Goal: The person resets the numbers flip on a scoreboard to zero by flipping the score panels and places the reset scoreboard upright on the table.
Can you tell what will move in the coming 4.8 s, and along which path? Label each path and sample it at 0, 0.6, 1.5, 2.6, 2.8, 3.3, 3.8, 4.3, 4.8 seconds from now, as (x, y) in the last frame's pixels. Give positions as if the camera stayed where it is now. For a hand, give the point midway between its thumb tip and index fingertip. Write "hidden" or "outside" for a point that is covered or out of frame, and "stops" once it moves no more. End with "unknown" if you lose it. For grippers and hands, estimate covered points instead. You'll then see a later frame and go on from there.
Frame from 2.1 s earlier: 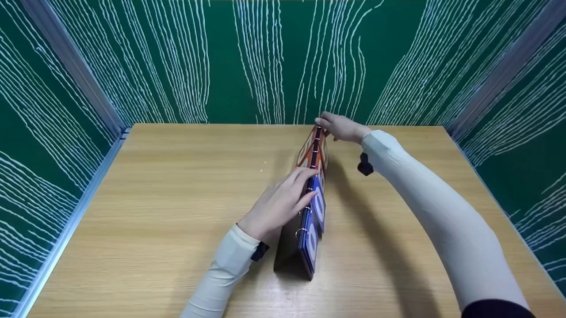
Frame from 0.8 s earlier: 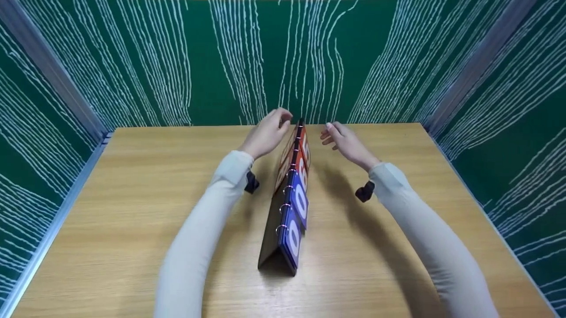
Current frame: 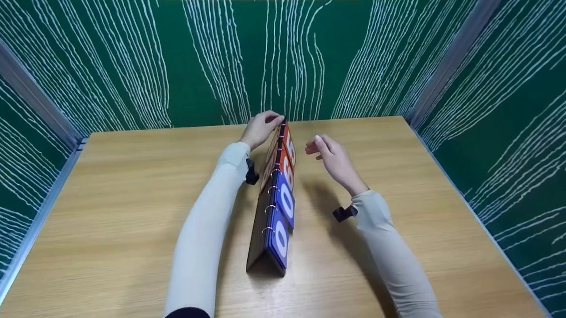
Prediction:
left hand: (294, 116) (297, 115) (297, 114) (288, 122) (282, 140) (281, 167) (283, 169) (281, 172) (277, 176)
right hand: (323, 139) (321, 140) (300, 174) (273, 249) stops

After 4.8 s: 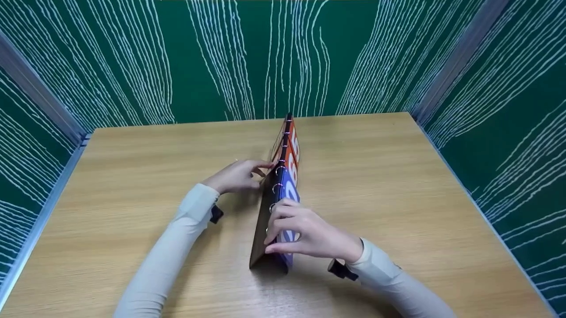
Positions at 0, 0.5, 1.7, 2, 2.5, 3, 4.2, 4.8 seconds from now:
red 6/7 number card: (271, 169) (268, 171) (254, 152) (254, 149) (261, 140) (273, 130) (319, 151) (317, 161)
left hand: (281, 172) (279, 172) (242, 149) (239, 143) (249, 131) (283, 133) (313, 159) (314, 165)

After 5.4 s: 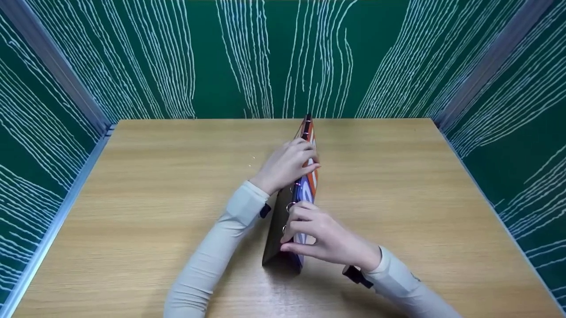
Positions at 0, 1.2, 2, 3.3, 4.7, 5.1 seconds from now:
left hand: (331, 161) (309, 153) (300, 171) (292, 166) (288, 180) (284, 173)

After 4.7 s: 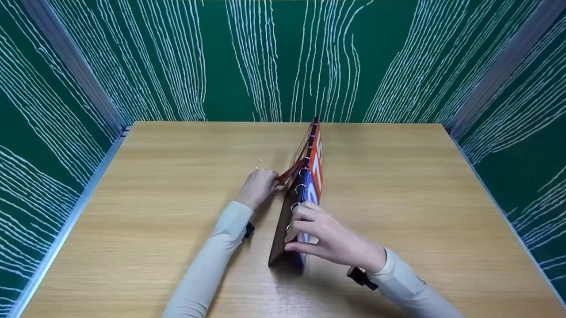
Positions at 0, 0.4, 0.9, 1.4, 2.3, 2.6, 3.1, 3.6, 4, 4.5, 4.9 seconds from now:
red 7/8 number card: (291, 171) (291, 163) (289, 162) (288, 162) (288, 158) (289, 157) (288, 155) (287, 155) (284, 153) (280, 143) (288, 130)
left hand: (293, 183) (289, 175) (283, 169) (286, 166) (281, 164) (281, 163) (277, 160) (275, 158) (271, 154) (267, 135) (290, 121)

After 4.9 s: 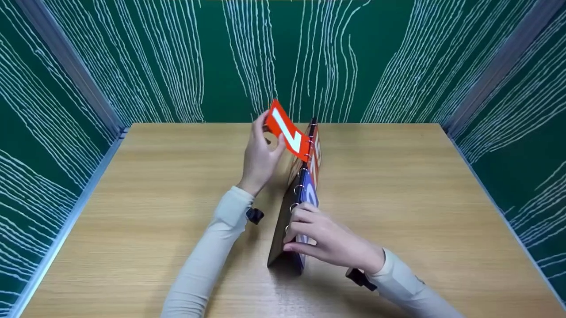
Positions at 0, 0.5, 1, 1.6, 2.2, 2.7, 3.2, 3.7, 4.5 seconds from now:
red 7/8 number card: (287, 131) (310, 130) (332, 130) (341, 160) (319, 176) stops
left hand: (288, 122) (321, 129) (329, 147) (333, 159) (335, 159) (335, 155) (329, 145) (304, 139) (305, 180)

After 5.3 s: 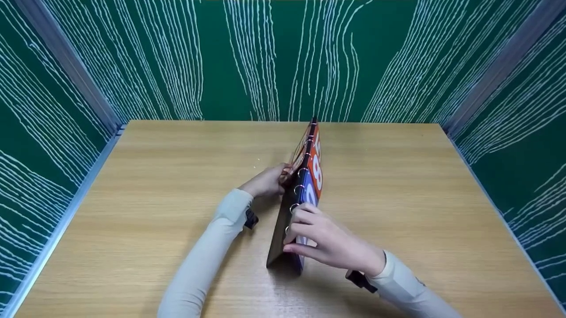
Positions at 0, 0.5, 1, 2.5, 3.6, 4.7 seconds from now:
red 8/9 number card: (293, 170) (293, 168) (293, 170) (290, 164) (279, 148) (302, 125)
left hand: (300, 178) (298, 177) (298, 177) (289, 166) (272, 144) (314, 125)

